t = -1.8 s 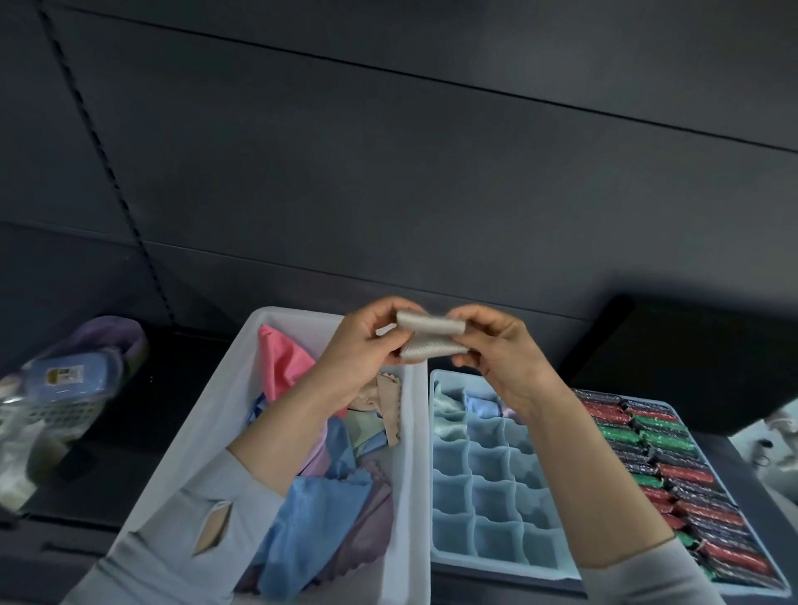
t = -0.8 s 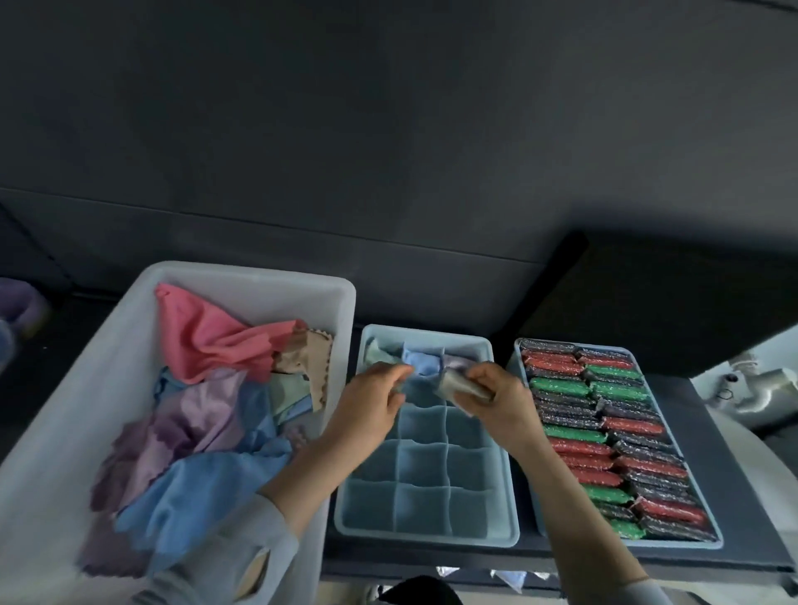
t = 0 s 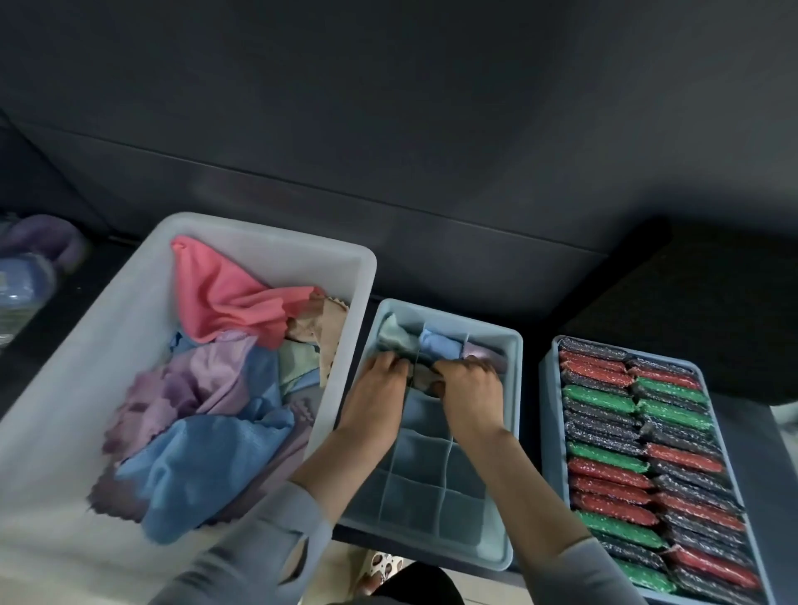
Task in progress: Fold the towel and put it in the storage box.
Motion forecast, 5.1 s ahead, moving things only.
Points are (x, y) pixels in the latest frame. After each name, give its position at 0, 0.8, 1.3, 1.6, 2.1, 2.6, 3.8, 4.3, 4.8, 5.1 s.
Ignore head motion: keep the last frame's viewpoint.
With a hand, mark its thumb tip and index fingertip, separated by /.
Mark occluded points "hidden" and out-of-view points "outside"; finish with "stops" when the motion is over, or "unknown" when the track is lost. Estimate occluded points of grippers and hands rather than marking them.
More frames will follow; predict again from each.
coral pink cloth: (231, 299) (248, 296) (243, 303) (248, 306) (203, 209) (188, 259) (84, 286) (148, 258) (121, 226) (122, 238)
left hand: (392, 377)/(409, 349) (215, 316)/(229, 293) (198, 245)/(226, 227) (211, 254)/(249, 210) (92, 136)/(111, 78) (46, 107)/(71, 112) (37, 197)/(75, 133) outside/(57, 167) outside outside
right hand: (453, 378)/(438, 376) (285, 322)/(286, 322) (230, 269)/(238, 275) (229, 227)/(192, 207) (231, 146)/(231, 161) (271, 230)/(268, 222) outside (35, 125)/(46, 119) (107, 184)/(117, 137) (143, 181)/(116, 149)

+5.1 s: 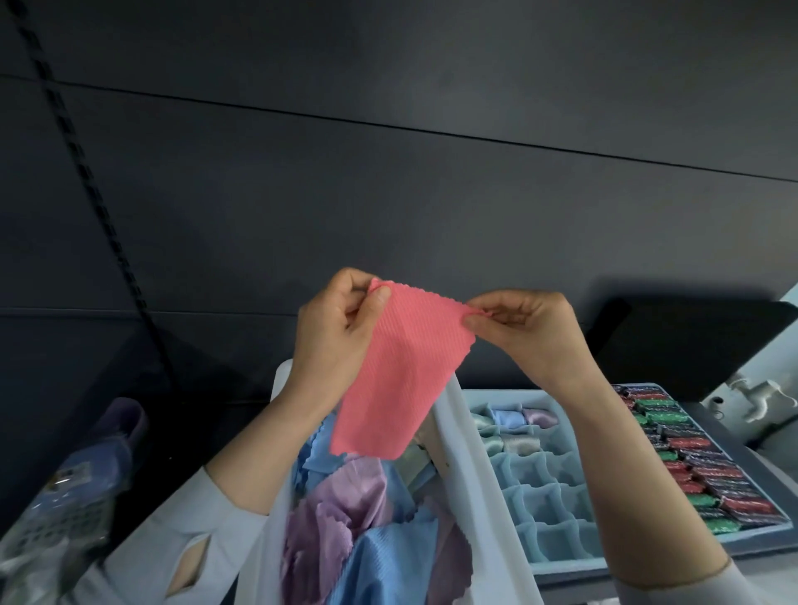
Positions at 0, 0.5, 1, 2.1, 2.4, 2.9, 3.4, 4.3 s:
coral pink cloth: (399, 364) (431, 372) (425, 359) (428, 410) (423, 392) (421, 388) (415, 395) (411, 388)
left hand: (385, 287)/(386, 294) (416, 305)/(404, 316) (422, 316)/(415, 296) (394, 380)/(407, 369) (423, 383)/(418, 362) (388, 334)/(417, 363) (405, 386)/(403, 381) (409, 414)/(405, 373)
right hand: (465, 323)/(463, 308) (457, 299)/(473, 311) (452, 303)/(442, 299) (453, 381)/(432, 385) (460, 365)/(426, 351) (431, 377)/(441, 396) (434, 387)/(422, 376) (429, 405)/(427, 388)

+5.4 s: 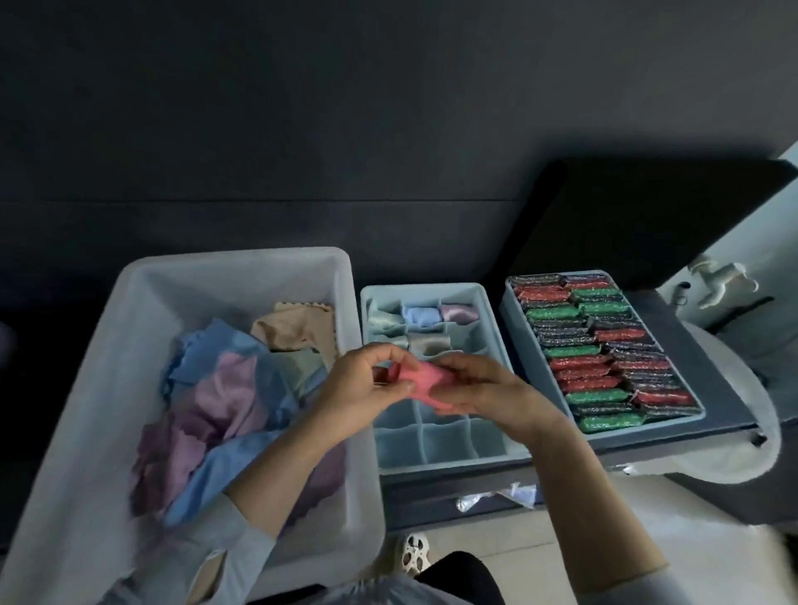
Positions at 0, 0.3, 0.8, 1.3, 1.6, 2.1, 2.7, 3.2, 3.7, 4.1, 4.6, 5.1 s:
coral pink cloth: (426, 380) (485, 337) (465, 332) (461, 331) (447, 340) (415, 361) stops
light blue cloth: (224, 472) (224, 472) (224, 472) (224, 472) (224, 472) (196, 495) (131, 435) (96, 386) (2, 408) (64, 366) (38, 437) outside
large white plastic bin: (218, 418) (218, 418) (218, 418) (218, 418) (218, 418) (158, 431) (99, 456) stops
left hand: (411, 387)/(416, 367) (460, 352)/(455, 332) (420, 339)/(429, 323) (424, 343)/(432, 327) (354, 343)/(364, 311) (213, 443)/(191, 419) (136, 382)/(122, 375) (63, 334)/(36, 325) (42, 300)/outside (40, 329)/(38, 324) outside (43, 267)/outside
right hand: (429, 396)/(419, 372) (482, 353)/(482, 349) (481, 352)/(473, 340) (467, 342)/(462, 342) (424, 337)/(420, 322) (297, 371)/(311, 389) (175, 390)/(152, 377) (179, 332)/(193, 317) (88, 278)/(105, 270) (130, 180)/(140, 189) (79, 390)/(34, 398) (22, 289)/(26, 222)

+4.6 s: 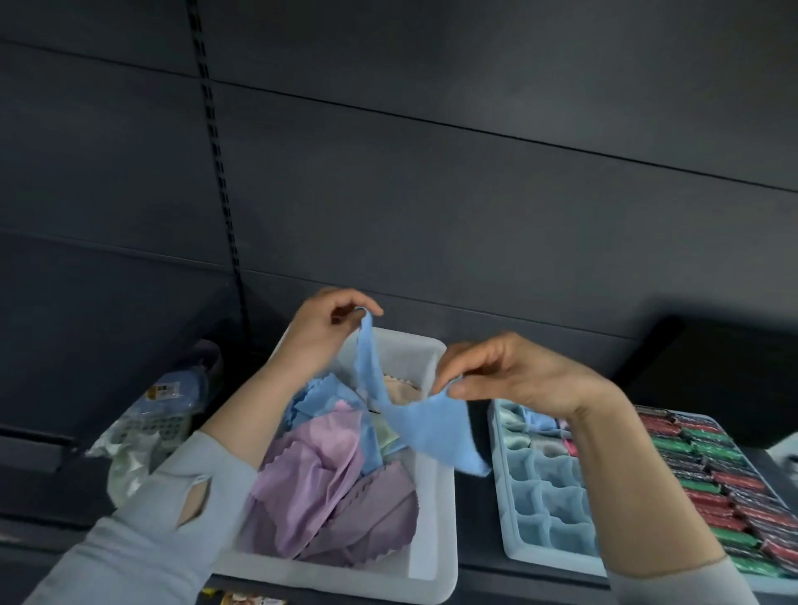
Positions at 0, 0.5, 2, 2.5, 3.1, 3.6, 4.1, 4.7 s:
light blue cloth: (421, 414) (411, 400) (424, 368) (404, 376) (407, 346) (432, 363) (392, 352) (408, 349)
left hand: (356, 316)/(379, 313) (432, 326)/(427, 291) (392, 327)/(379, 332) (390, 302)/(376, 307) (417, 319)/(415, 298) (386, 303)/(399, 298) (393, 287)/(390, 291) (387, 311)/(381, 304)
right hand: (448, 393)/(433, 391) (431, 335)/(443, 304) (466, 310)/(471, 318) (445, 304)/(459, 314) (422, 297)/(412, 304) (475, 297)/(479, 304) (438, 338)/(447, 297) (463, 297)/(459, 303)

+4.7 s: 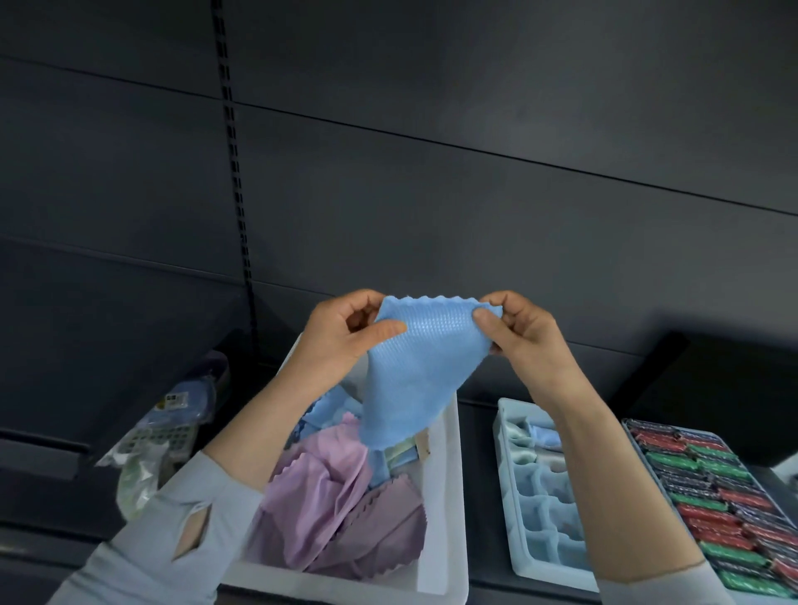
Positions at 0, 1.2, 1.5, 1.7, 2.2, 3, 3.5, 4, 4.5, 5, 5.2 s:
light blue cloth: (421, 362) (432, 367) (439, 377) (440, 376) (442, 366) (421, 384) (428, 395) (427, 409) (456, 448) (571, 500) (597, 477)
left hand: (402, 324)/(398, 318) (434, 314)/(434, 308) (442, 365)/(442, 351) (430, 379)/(429, 374) (414, 359)/(427, 352) (407, 346)/(414, 342) (413, 374)/(418, 365) (415, 395)/(418, 389) (431, 429)/(449, 423) (546, 504)/(561, 476) (531, 487)/(528, 451)
right hand: (476, 312)/(473, 318) (454, 323)/(461, 295) (450, 323)/(446, 313) (465, 312)/(457, 327) (457, 365)/(446, 360) (443, 388)/(429, 361) (448, 373)/(432, 369) (465, 397)/(437, 397) (473, 455)/(460, 436) (566, 515)/(571, 518) (597, 491)/(597, 481)

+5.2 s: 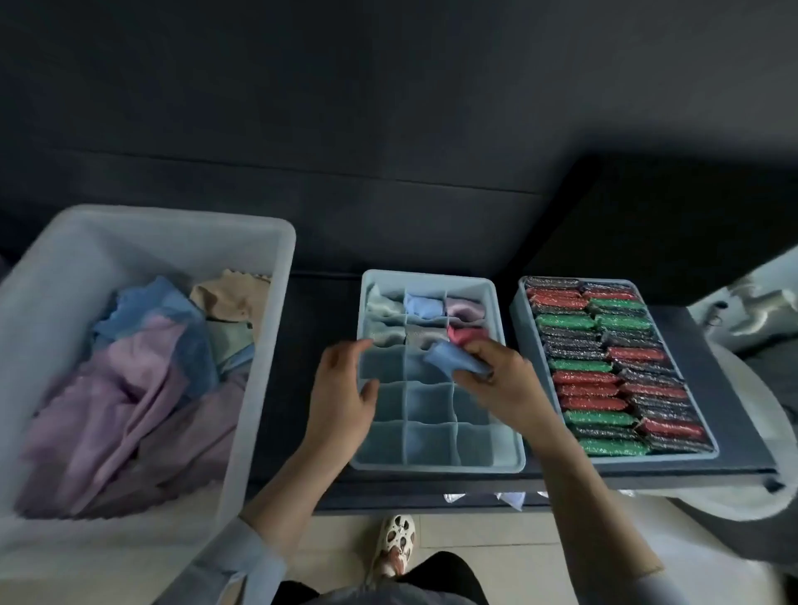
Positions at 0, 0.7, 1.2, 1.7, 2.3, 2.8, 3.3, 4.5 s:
light blue cloth: (454, 361) (380, 361) (373, 365) (365, 372) stops
pale lilac-pink cloth: (110, 409) (110, 409) (110, 409) (108, 397) (131, 367) (12, 210) (53, 163) (37, 173)
left hand: (374, 380)/(373, 339) (362, 379)/(351, 341) (362, 375)/(350, 338) (132, 362)/(134, 337) (101, 334)/(103, 298) outside outside outside
right hand: (457, 374)/(460, 362) (393, 377)/(383, 356) (374, 364)/(374, 352) (236, 320)/(223, 310) (114, 312)/(113, 308) (128, 237)/(99, 212) (126, 67)/(159, 103) (8, 102)/(8, 140)

